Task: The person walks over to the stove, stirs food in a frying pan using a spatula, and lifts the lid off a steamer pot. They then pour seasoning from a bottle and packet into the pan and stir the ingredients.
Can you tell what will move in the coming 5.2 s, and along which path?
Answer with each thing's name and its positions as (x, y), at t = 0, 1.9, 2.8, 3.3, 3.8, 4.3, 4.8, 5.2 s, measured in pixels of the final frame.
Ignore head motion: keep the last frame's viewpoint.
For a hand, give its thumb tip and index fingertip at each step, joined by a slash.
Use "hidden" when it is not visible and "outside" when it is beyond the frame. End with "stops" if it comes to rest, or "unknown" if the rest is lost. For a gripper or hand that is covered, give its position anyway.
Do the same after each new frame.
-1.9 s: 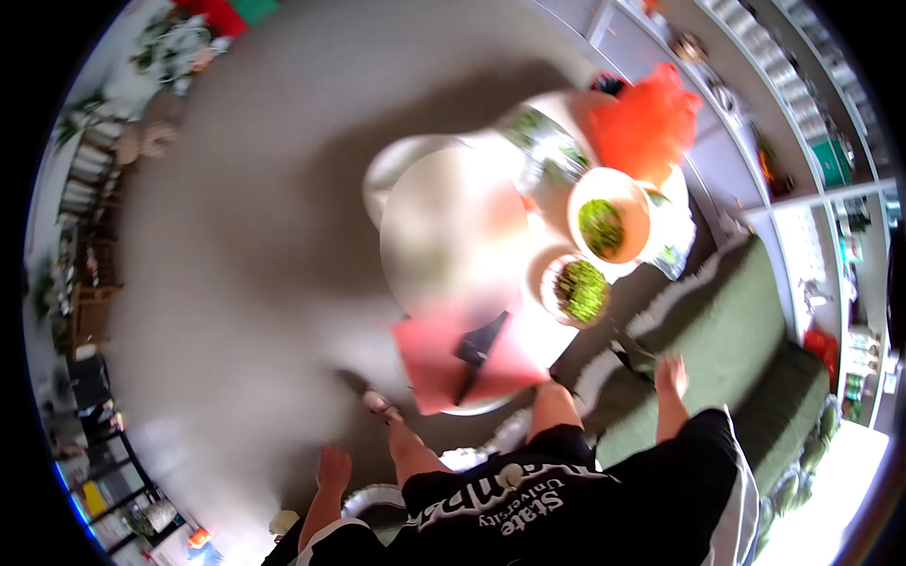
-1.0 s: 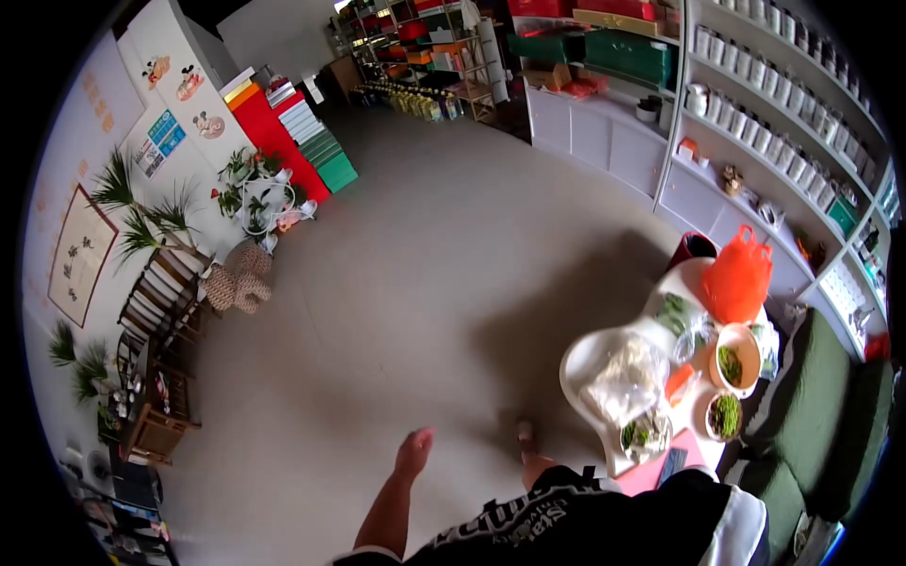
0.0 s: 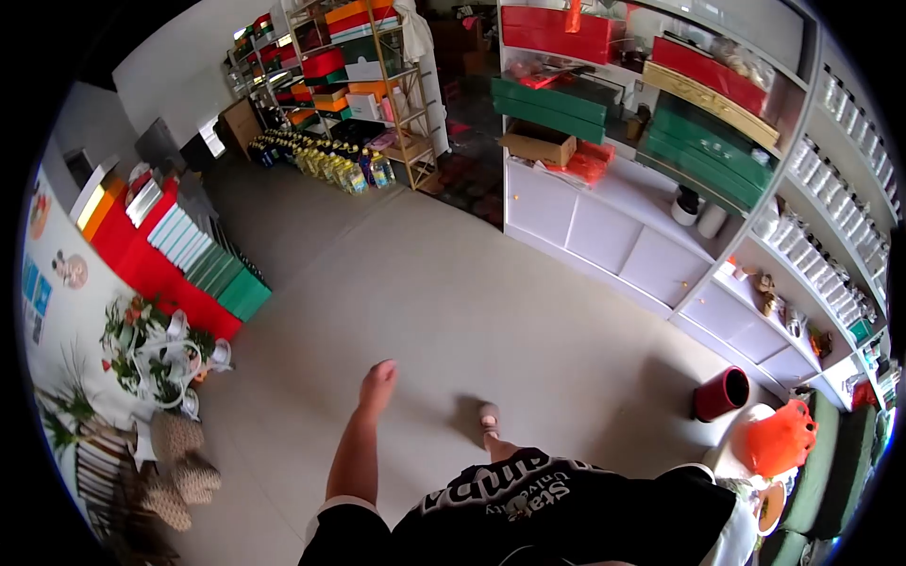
left hand: (395, 370)/(394, 365) (501, 47)/(505, 44) (624, 75)/(626, 77) (630, 97)/(628, 97) (754, 135)/(754, 138) (743, 147)/(740, 147) (798, 179)/(797, 181) (823, 194)/(823, 196)
right hand: (635, 474)/(635, 471) (504, 108)/(505, 110) (610, 94)/(614, 96) (696, 102)/(698, 104) (708, 163)/(706, 166) (801, 200)/(801, 202) (828, 212)/(828, 212) (856, 239)/(857, 241)

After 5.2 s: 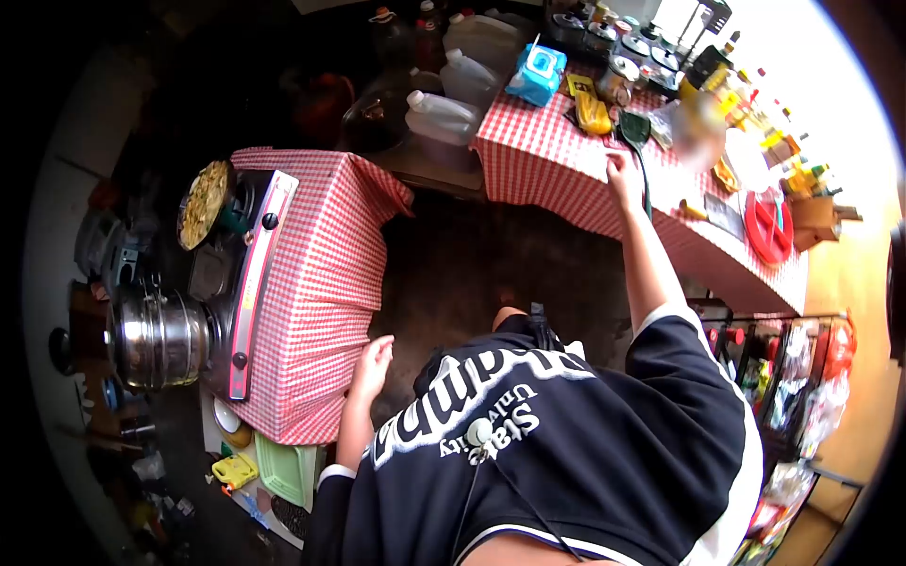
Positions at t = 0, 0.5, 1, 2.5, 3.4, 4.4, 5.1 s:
green spatula: (640, 156) (640, 156) (640, 156) (649, 159) (189, 158) (192, 166) (192, 181)
yellow seasoning packet: (589, 109) (580, 91) (544, 94) (589, 93) hidden hidden hidden
left hand: (389, 349)/(391, 338) (378, 324)/(378, 317) (316, 229)/(324, 222) (214, 189)/(214, 168) (222, 310)/(212, 298) (244, 234)/(244, 238) (247, 235)/(236, 241)
right hand: (608, 161)/(610, 154) (580, 124)/(598, 96) (539, 80)/(537, 76) (644, 183)/(651, 189) (209, 167)/(204, 162) (195, 142)/(196, 145) (196, 166)/(197, 172)

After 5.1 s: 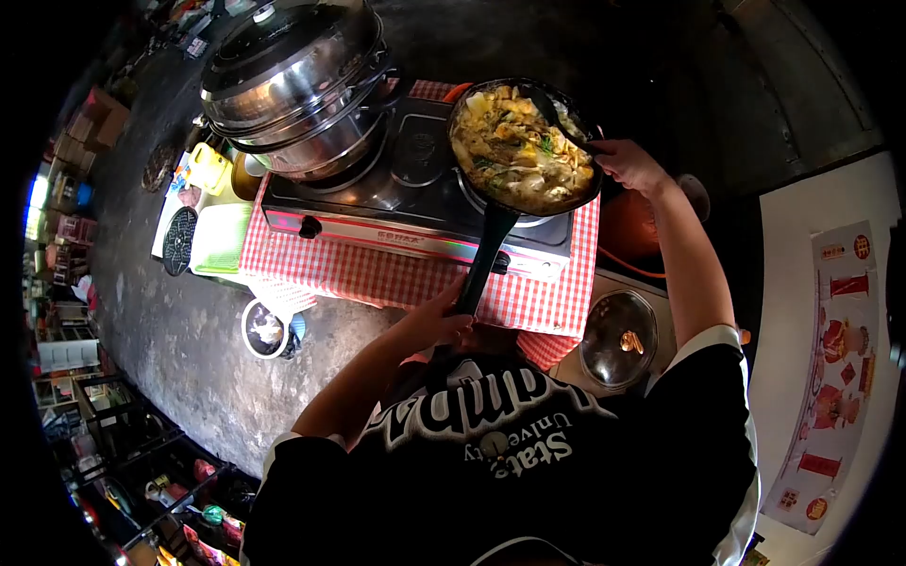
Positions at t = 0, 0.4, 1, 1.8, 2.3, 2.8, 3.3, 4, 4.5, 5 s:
green spatula: (569, 129) (540, 162) (554, 202) (563, 159) (614, 138) (585, 162) (535, 159) (469, 168) (469, 180) (489, 168)
left hand: (469, 324)/(463, 272) (469, 324)/(464, 273) (466, 319)/(470, 273) (466, 321)/(470, 271) (469, 328)/(466, 270) (468, 327)/(467, 273) (463, 286)/(469, 255) (402, 200)/(429, 180) (406, 194)/(429, 178) (433, 188)/(450, 169)
right hand: (594, 158)/(583, 149) (581, 206)/(573, 183) (626, 262)/(616, 238) (608, 211)/(601, 189) (651, 170)/(645, 157) (607, 175)/(599, 181) (557, 218)/(559, 208) (542, 316)/(544, 288) (575, 341)/(584, 319) (575, 337)/(583, 315)

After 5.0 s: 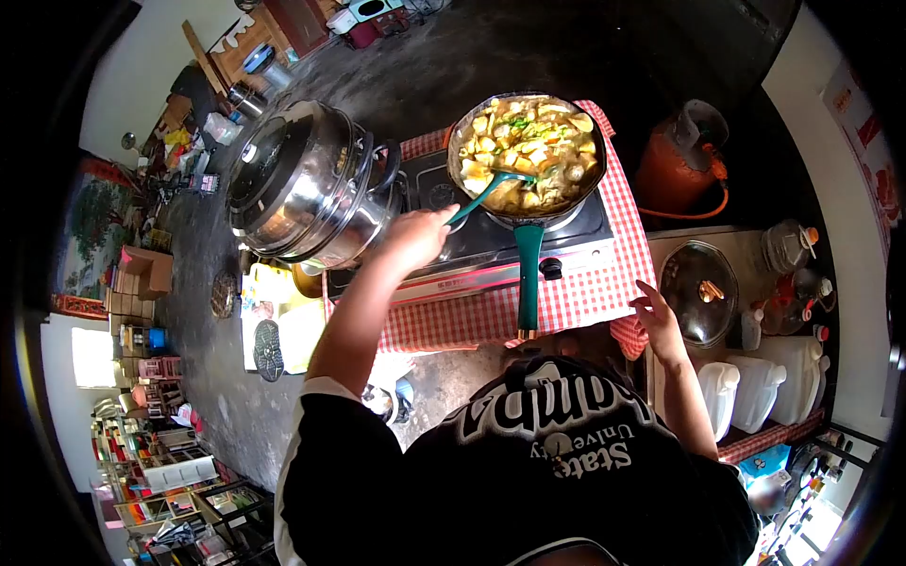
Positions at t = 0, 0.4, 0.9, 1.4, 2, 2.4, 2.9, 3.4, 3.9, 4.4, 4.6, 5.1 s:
green spatula: (488, 191) (440, 137) (478, 158) (520, 165) (520, 211) (507, 186) (496, 127) (543, 133) (513, 177) (490, 173) (503, 162) (456, 160)
left hand: (448, 230)/(458, 207) (416, 185)/(415, 165) (458, 187)/(461, 182) (489, 208)/(491, 194) (473, 253)/(482, 233) (466, 236)/(470, 218) (456, 163)/(460, 147) (508, 146)/(521, 138) (463, 211)/(479, 194) (452, 211)/(460, 194) (466, 196)/(472, 180) (433, 200)/(431, 185)
right hand: (638, 308)/(639, 284) (646, 315)/(646, 293) (661, 327)/(660, 308) (663, 322)/(664, 304) (662, 315)/(661, 296) (665, 313)/(663, 295) (670, 318)/(671, 300) (674, 319)/(675, 303) (663, 311)/(664, 294) (664, 317)/(665, 299) (669, 314)/(670, 296) (670, 314)/(672, 294)

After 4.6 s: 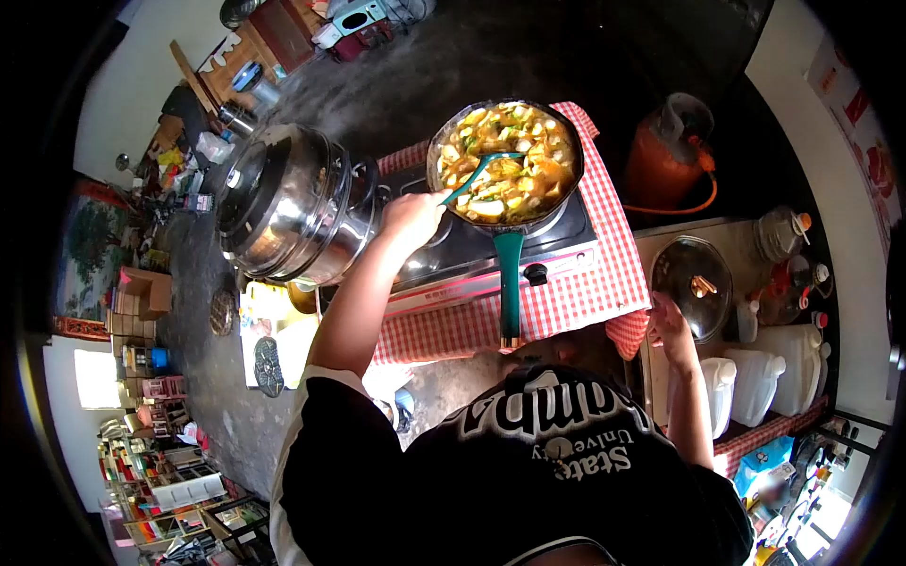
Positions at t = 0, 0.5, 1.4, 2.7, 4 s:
green spatula: (476, 173) (431, 173) (490, 172) (568, 204) (506, 169)
left hand: (441, 209)/(447, 192) (410, 215)/(409, 200) (471, 210)/(473, 199) (449, 360)/(447, 341) (203, 245)/(201, 231)
right hand: (656, 314)/(656, 295) (657, 313)/(658, 293) (645, 304)/(643, 285) (633, 224)/(622, 206) (549, 236)/(548, 210)

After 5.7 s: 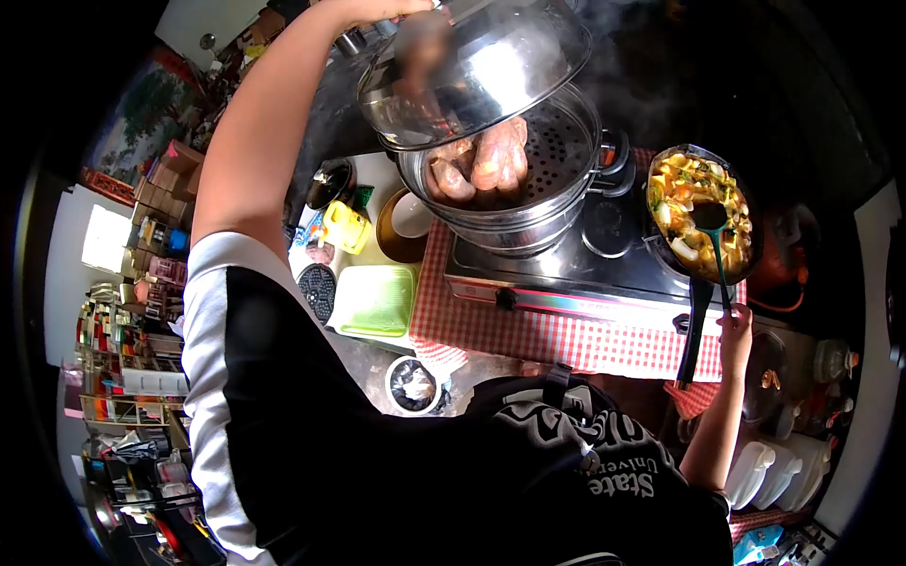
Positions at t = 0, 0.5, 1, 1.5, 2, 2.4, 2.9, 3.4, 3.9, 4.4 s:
domed steel steamer lid: (474, 68) (367, 164) (296, 252) (259, 312) (277, 223) (453, 108) (500, 111) (482, 147) stops
small piece of sweet potato: hidden hidden hidden hidden (577, 123) (662, 369) (666, 430) (444, 420) (351, 399) hidden

